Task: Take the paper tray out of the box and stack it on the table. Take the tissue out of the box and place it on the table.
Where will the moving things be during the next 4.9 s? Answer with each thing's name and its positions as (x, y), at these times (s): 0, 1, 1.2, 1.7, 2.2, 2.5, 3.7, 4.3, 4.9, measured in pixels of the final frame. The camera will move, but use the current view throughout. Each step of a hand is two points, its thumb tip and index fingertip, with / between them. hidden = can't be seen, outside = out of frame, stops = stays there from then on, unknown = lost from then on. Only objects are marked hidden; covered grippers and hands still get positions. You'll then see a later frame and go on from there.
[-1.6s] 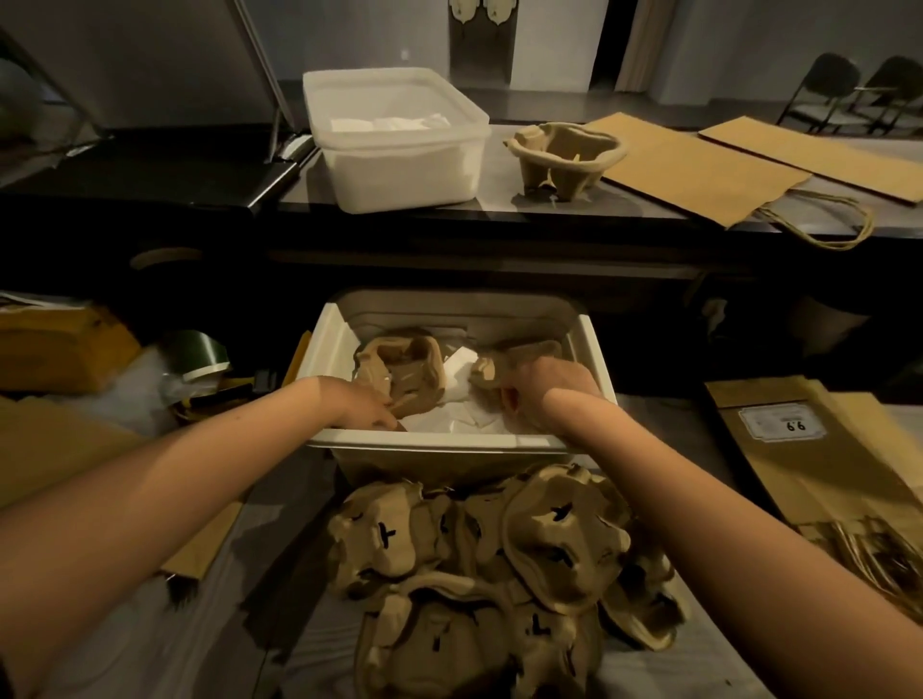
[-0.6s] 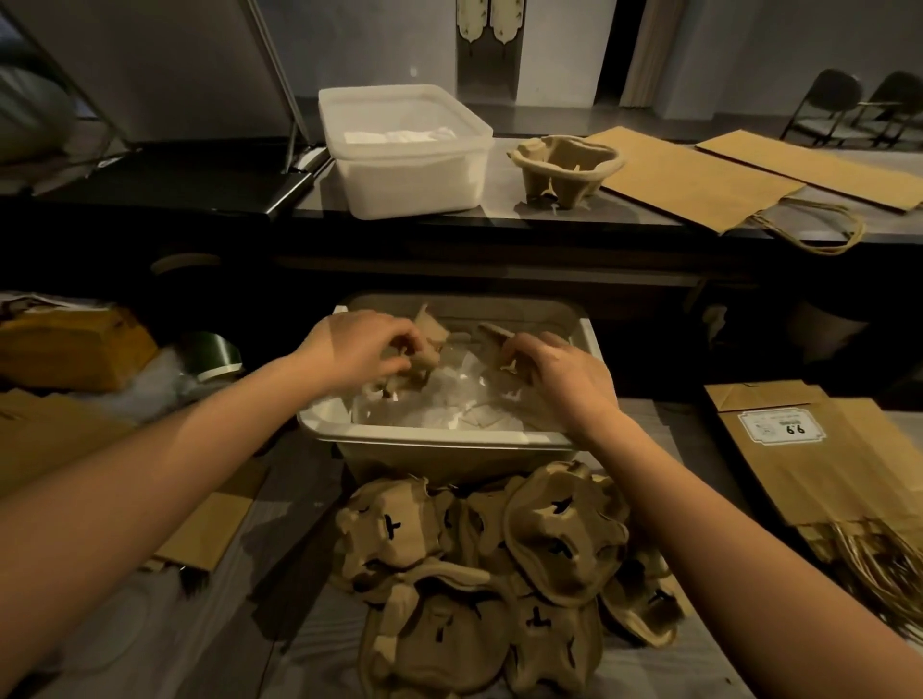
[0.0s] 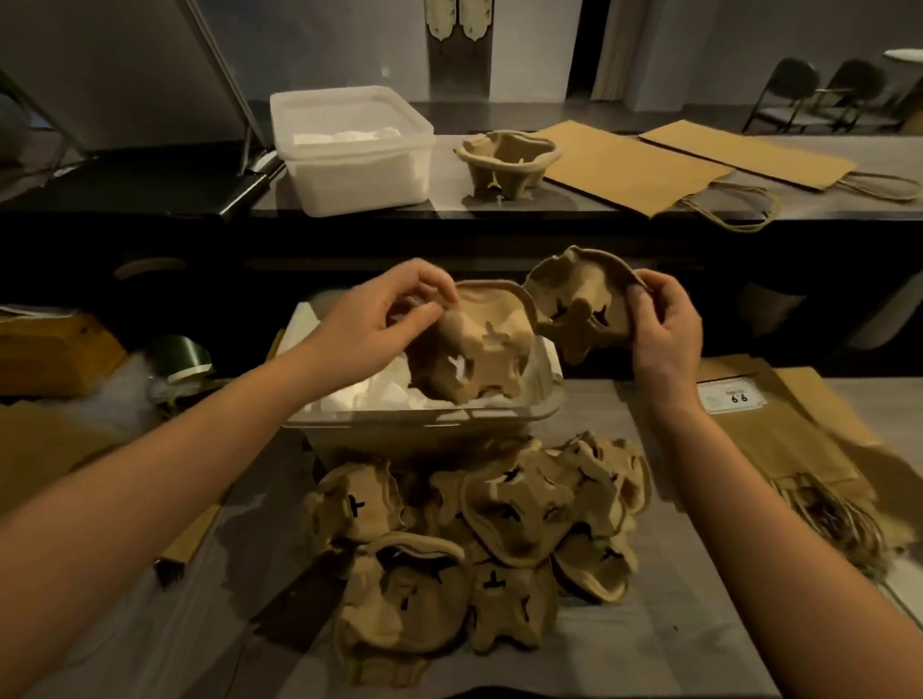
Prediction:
brown pulp cup tray: (473, 342) (647, 631) (639, 613) (633, 585) (629, 585) (628, 587) (614, 591) stops
brown pulp cup tray: (584, 303) (721, 550) (695, 550) (696, 541) (686, 540) (689, 548) (694, 565) stops
bunch of white tissues: (473, 373) (473, 373) (473, 373) (473, 373) (473, 373) (473, 373) (473, 373) (473, 373) (456, 387)
bunch of white tissues: (372, 389) (372, 389) (372, 389) (372, 389) (372, 389) (372, 389) (372, 389) (372, 389) (387, 410)
left hand: (441, 309)/(462, 301) (614, 577)/(651, 578) (609, 568)/(640, 563) (594, 597)/(631, 559) (590, 584)/(627, 548) (593, 580)/(618, 549) (531, 358)/(539, 344) (395, 376)/(367, 346) (410, 429)/(401, 383)
right hand: (633, 282)/(622, 270) (661, 483)/(655, 495) (645, 498)/(642, 503) (642, 459)/(636, 468) (593, 445)/(583, 424) (612, 454)/(608, 444) (589, 363)/(585, 344) (453, 413)/(453, 349) (451, 434)/(414, 370)

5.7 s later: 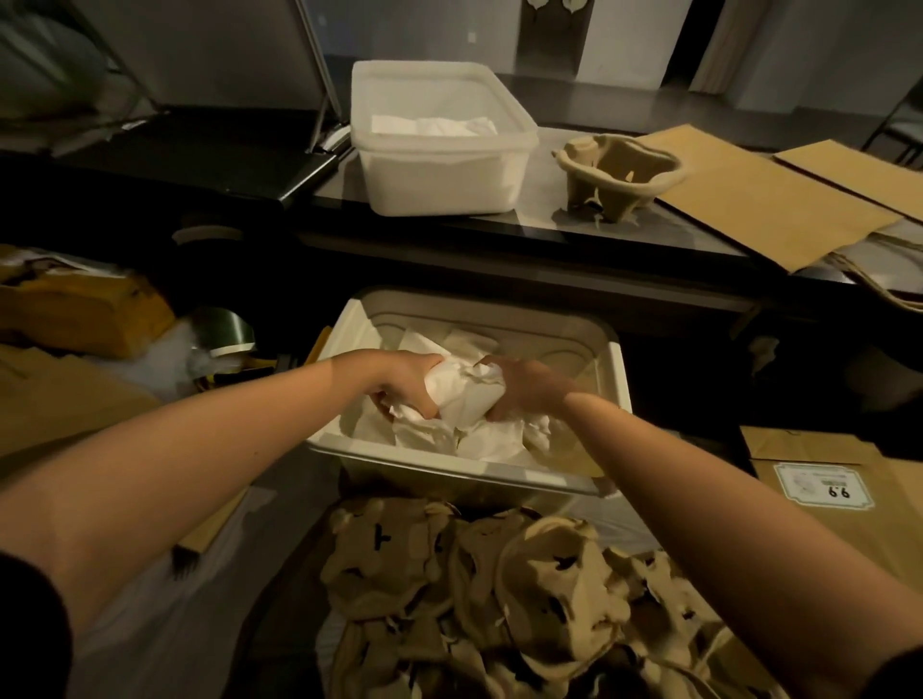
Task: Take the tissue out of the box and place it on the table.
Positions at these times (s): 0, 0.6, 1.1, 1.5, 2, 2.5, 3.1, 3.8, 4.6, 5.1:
bunch of white tissues: (483, 404) (534, 378) (660, 330) (731, 392) (656, 497) (658, 506) (671, 504) stops
bunch of white tissues: (425, 404) (411, 390) (464, 354) (484, 344) (532, 359) (525, 360) (563, 360) (722, 463) (673, 502) (678, 487)
bunch of crumpled white tissues: hidden hidden (488, 457) (488, 457) (488, 457) (488, 457) (488, 457) (488, 457) (488, 457) (479, 411)
left hand: (440, 419)/(442, 359) (416, 398)/(411, 333) (472, 349)/(465, 279) (495, 357)/(495, 289) (542, 378)/(537, 317) (540, 372)/(529, 298) (584, 378)/(575, 303) (745, 452)/(747, 389) (674, 504)/(693, 460) (475, 412)/(462, 375)
right hand: (483, 413)/(475, 363) (523, 371)/(536, 313) (659, 335)/(678, 258) (729, 393)/(762, 325) (635, 486)/(646, 433) (635, 507)/(630, 436) (636, 422)/(642, 392) (750, 473)/(744, 456) (662, 491)/(656, 467) (666, 386)/(654, 376)

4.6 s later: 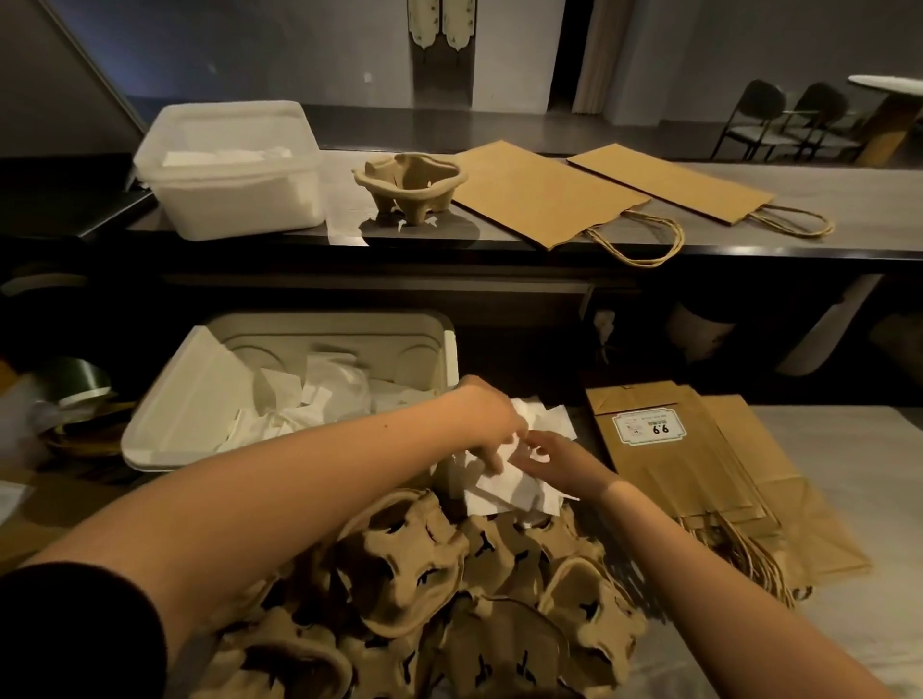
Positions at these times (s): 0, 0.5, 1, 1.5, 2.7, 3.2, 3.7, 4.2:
bunch of crumpled white tissues: (310, 401) (310, 406) (323, 409) (333, 418) (310, 390) (346, 354) (522, 360) (605, 412)
left hand: (509, 460)/(528, 421) (331, 413)/(323, 382) (304, 461)/(332, 419) (306, 441)/(318, 432) (269, 377)/(280, 374) (294, 332)/(306, 331) (476, 337)/(495, 334) (573, 397)/(589, 385)
right hand: (508, 454)/(509, 435) (483, 359)/(475, 352) (375, 382)/(364, 370) (366, 399)/(362, 388) (375, 445)/(365, 431) (414, 337)/(407, 327) (554, 342)/(553, 335) (633, 399)/(625, 377)

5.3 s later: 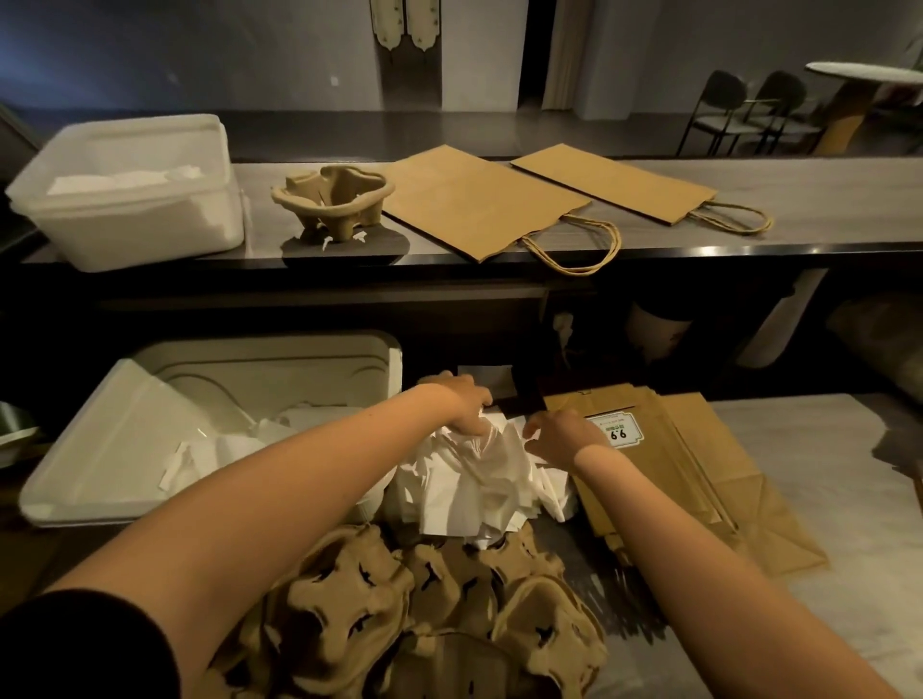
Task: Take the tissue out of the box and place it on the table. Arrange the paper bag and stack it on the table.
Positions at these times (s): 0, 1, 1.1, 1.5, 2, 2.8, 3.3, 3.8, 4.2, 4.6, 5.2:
bunch of crumpled white tissues: (490, 461) (499, 457) (493, 460) (496, 466) (504, 477) (511, 470) stops
stack of brown paper bags with labels: (642, 461) (642, 461) (642, 461) (642, 461) (642, 461) (622, 461) (621, 458) (618, 466) (626, 465) (637, 458) (636, 434)
right hand: (527, 435)/(525, 427) (513, 445)/(515, 451) (516, 445)/(520, 452) (516, 440)/(512, 425) (545, 424)/(539, 421) (639, 432)/(639, 418) (641, 443)/(650, 418) (638, 430)/(655, 422) (652, 434)/(654, 424) (662, 417)/(660, 404) (658, 392)/(658, 380)

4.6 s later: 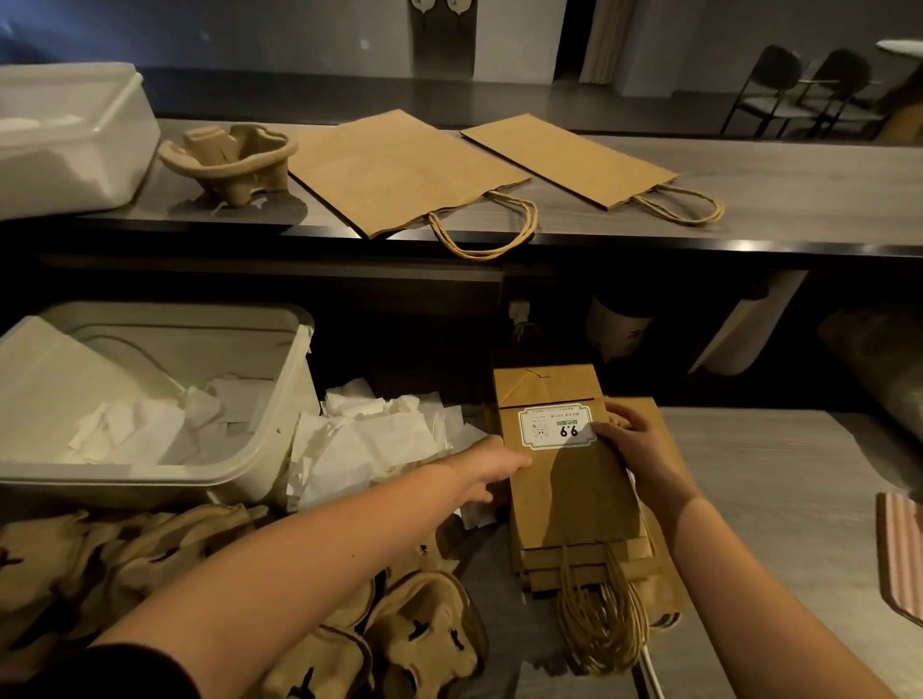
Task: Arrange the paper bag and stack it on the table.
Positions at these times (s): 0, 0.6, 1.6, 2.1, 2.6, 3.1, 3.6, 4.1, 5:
stack of brown paper bags with labels: (567, 461) (560, 437) (527, 380) (482, 257) (480, 211) (469, 224) (443, 260) (450, 259) (440, 260)
left hand: (527, 458)/(505, 444) (530, 415)/(491, 401) (490, 404)/(475, 374) (443, 425)/(443, 354) (413, 348)/(415, 309) (368, 319)/(368, 281) (363, 331)/(356, 285) (332, 284)/(365, 276) (351, 306)/(381, 294)
right hand: (591, 421)/(597, 406) (581, 394)/(592, 381) (581, 362)/(589, 334) (553, 218)/(539, 207) (565, 167)/(551, 155) (579, 203)/(569, 189) (487, 237)/(496, 228) (515, 251)/(514, 240) (515, 253)/(517, 242)

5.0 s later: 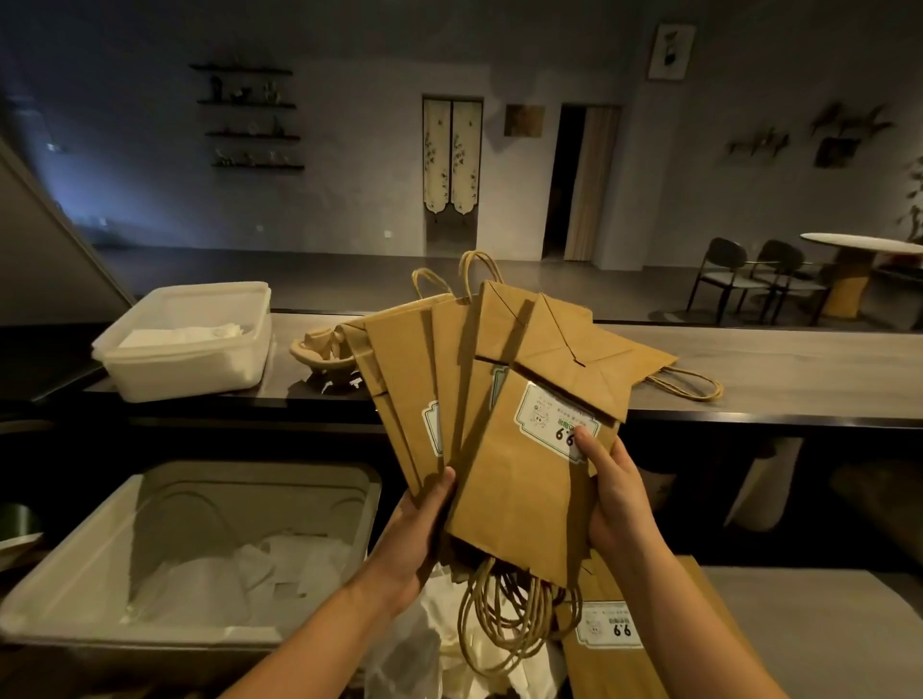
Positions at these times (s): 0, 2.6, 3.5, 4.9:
stack of brown paper bags with labels: (512, 432) (511, 453) (527, 440) (526, 453)
left hand: (450, 472)/(464, 460) (487, 477)/(483, 438) (453, 436)/(463, 422) (453, 440)/(456, 427)
right hand: (570, 427)/(570, 418) (459, 446)/(450, 407) (598, 430)/(591, 415) (577, 450)/(567, 431)

